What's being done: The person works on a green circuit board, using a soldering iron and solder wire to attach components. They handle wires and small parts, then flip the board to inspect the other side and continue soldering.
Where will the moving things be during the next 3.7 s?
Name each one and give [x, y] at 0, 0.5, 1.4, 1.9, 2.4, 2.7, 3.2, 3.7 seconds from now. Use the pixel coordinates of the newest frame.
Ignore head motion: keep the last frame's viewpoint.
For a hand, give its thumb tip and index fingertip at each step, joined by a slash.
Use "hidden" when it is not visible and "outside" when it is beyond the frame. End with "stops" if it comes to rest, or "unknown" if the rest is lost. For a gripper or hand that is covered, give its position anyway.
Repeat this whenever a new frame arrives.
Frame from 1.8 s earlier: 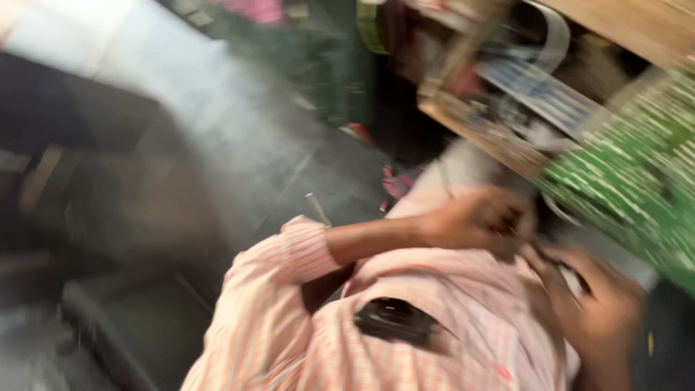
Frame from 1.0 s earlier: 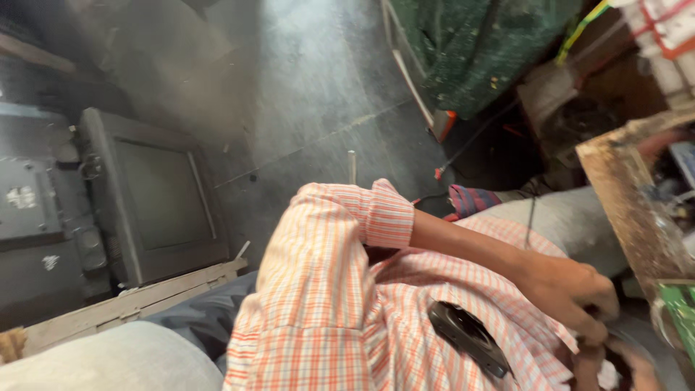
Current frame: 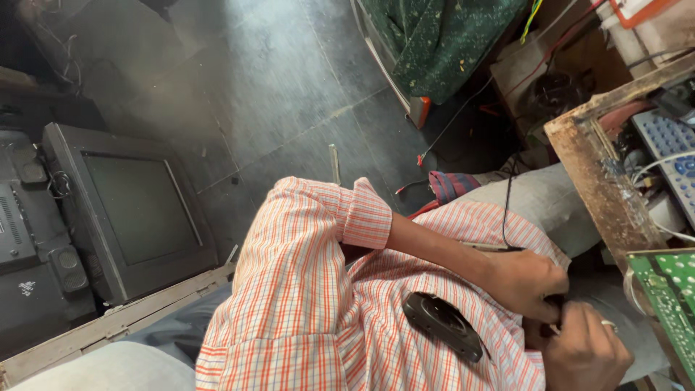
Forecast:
left hand: [553, 319]/[546, 298] [599, 291]/[583, 291] [598, 300]/[594, 307] [607, 305]/[598, 308] [597, 316]/[617, 308] [585, 323]/[594, 315] [575, 328]/[569, 316] [557, 329]/[552, 316]
right hand: [559, 312]/[572, 317] [598, 325]/[593, 325] [597, 314]/[612, 315] [600, 324]/[616, 323] [595, 324]/[610, 321] [590, 326]/[608, 326] [550, 328]/[582, 328] [545, 334]/[565, 326]

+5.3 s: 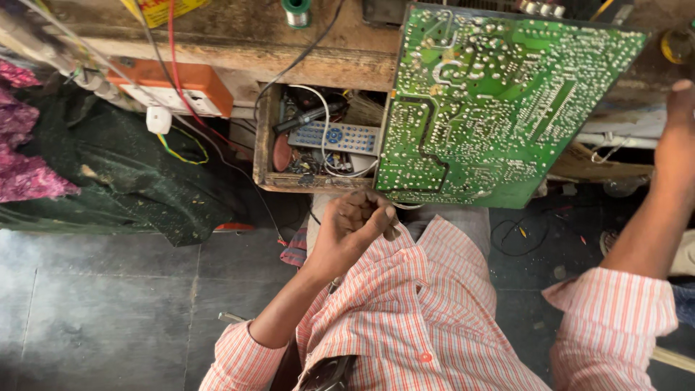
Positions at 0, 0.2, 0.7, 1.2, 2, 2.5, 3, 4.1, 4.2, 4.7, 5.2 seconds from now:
small round yellow flux tin: [679, 46] [679, 46] hidden hidden [476, 217] [475, 217] [469, 219] [467, 212] [464, 212] stops
short thin piece of wire: hidden hidden hidden hidden [460, 218] [458, 215] [455, 211] [447, 205] [448, 206] hidden hidden
left hand: [389, 212]/[389, 215] [392, 211]/[391, 211] [418, 212]/[418, 206] [448, 208]/[424, 201] [445, 214]/[416, 218] [444, 211]/[416, 218] [443, 208]/[413, 216] [434, 207]/[407, 217] [435, 208]/[406, 217] [440, 212]/[413, 229] [440, 208]/[416, 231]
right hand: [675, 100]/[673, 91] [660, 89]/[685, 74] unknown

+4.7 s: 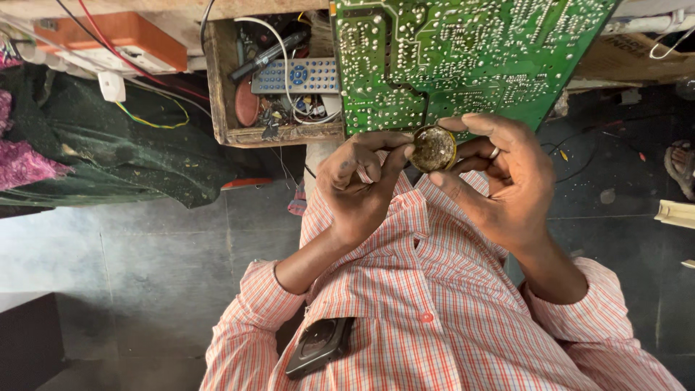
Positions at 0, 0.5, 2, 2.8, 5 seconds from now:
small round yellow flux tin: [432, 149] [428, 151] hidden hidden outside
left hand: [407, 150]/[374, 174] [407, 145]/[376, 176] [417, 155]/[414, 139] [423, 168]/[397, 158] [294, 97]/[287, 86]
right hand: [437, 175]/[471, 116] [435, 179]/[468, 121] outside [441, 164]/[442, 127] outside

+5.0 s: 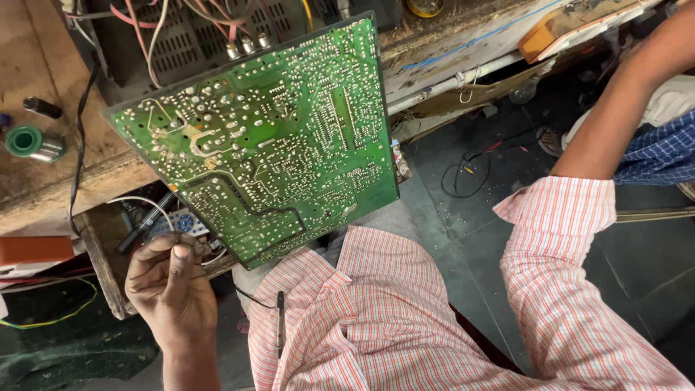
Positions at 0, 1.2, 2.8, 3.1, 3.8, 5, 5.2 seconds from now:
left hand: [181, 250]/[170, 243] [182, 246]/[174, 243] [216, 198]/[220, 184] [208, 209]/[217, 200] [190, 231]/[191, 233] stops
right hand: outside [646, 1]/[609, 31] unknown

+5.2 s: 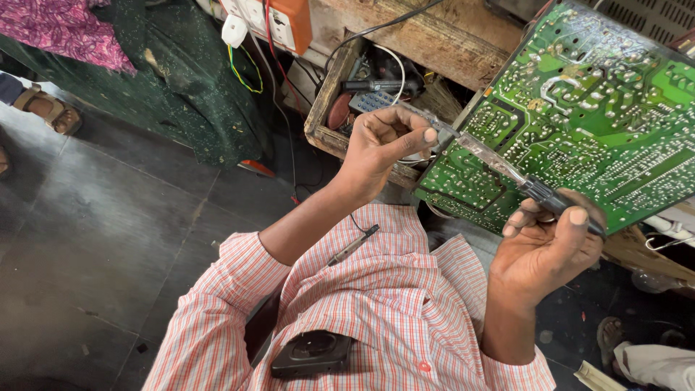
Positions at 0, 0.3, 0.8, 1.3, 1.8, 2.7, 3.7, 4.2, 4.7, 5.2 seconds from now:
soldering iron with black handle: [525, 184] [525, 183] [544, 193] [530, 192] [526, 193] [528, 196] [623, 216] stops
short thin piece of wire: [440, 133] [441, 132] [434, 120] [432, 121] [433, 123] [434, 122] [493, 92] [497, 91] stops
left hand: [427, 136]/[424, 135] [427, 136]/[422, 135] [421, 122]/[423, 122] [419, 121]/[423, 120] [421, 123]/[425, 123] [421, 125]/[423, 123] [482, 92]/[475, 76] [485, 93]/[480, 68] [485, 91]/[481, 79] [484, 88]/[476, 76]
right hand: [579, 212]/[558, 203] [581, 210]/[556, 203] [600, 223]/[578, 210] [589, 217]/[565, 210] [581, 217]/[558, 210] [586, 217]/[562, 209] [691, 261]/[654, 247] [690, 260]/[660, 246] stops

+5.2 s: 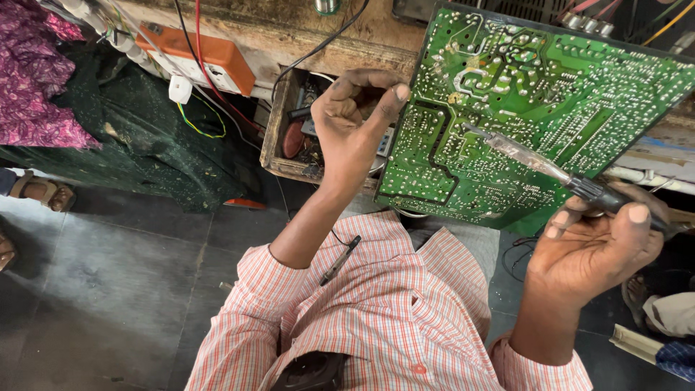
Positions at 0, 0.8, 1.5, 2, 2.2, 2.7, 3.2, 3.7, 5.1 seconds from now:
soldering iron with black handle: [568, 180] [558, 169] [540, 155] [535, 159] [526, 167] [522, 165] [523, 166] [531, 168] [549, 171]
short thin piece of wire: [413, 90] [444, 104] [446, 100] [444, 100] [443, 99] [443, 99] [442, 99] [443, 98] hidden
left hand: [399, 93]/[390, 84] [430, 109]/[426, 107] [434, 105]/[426, 104] [430, 108]/[427, 103] [429, 108]/[426, 105] [429, 108]/[426, 104] [432, 105]/[426, 103] [430, 105]/[427, 101] [426, 114]/[421, 87]
right hand: [635, 212]/[607, 204] [621, 203]/[598, 194] [600, 190]/[589, 175] [591, 194]/[589, 181] [570, 206]/[578, 187] [555, 205]/[574, 185] [556, 203]/[578, 189] [562, 209]/[586, 194] [586, 219]/[612, 199]

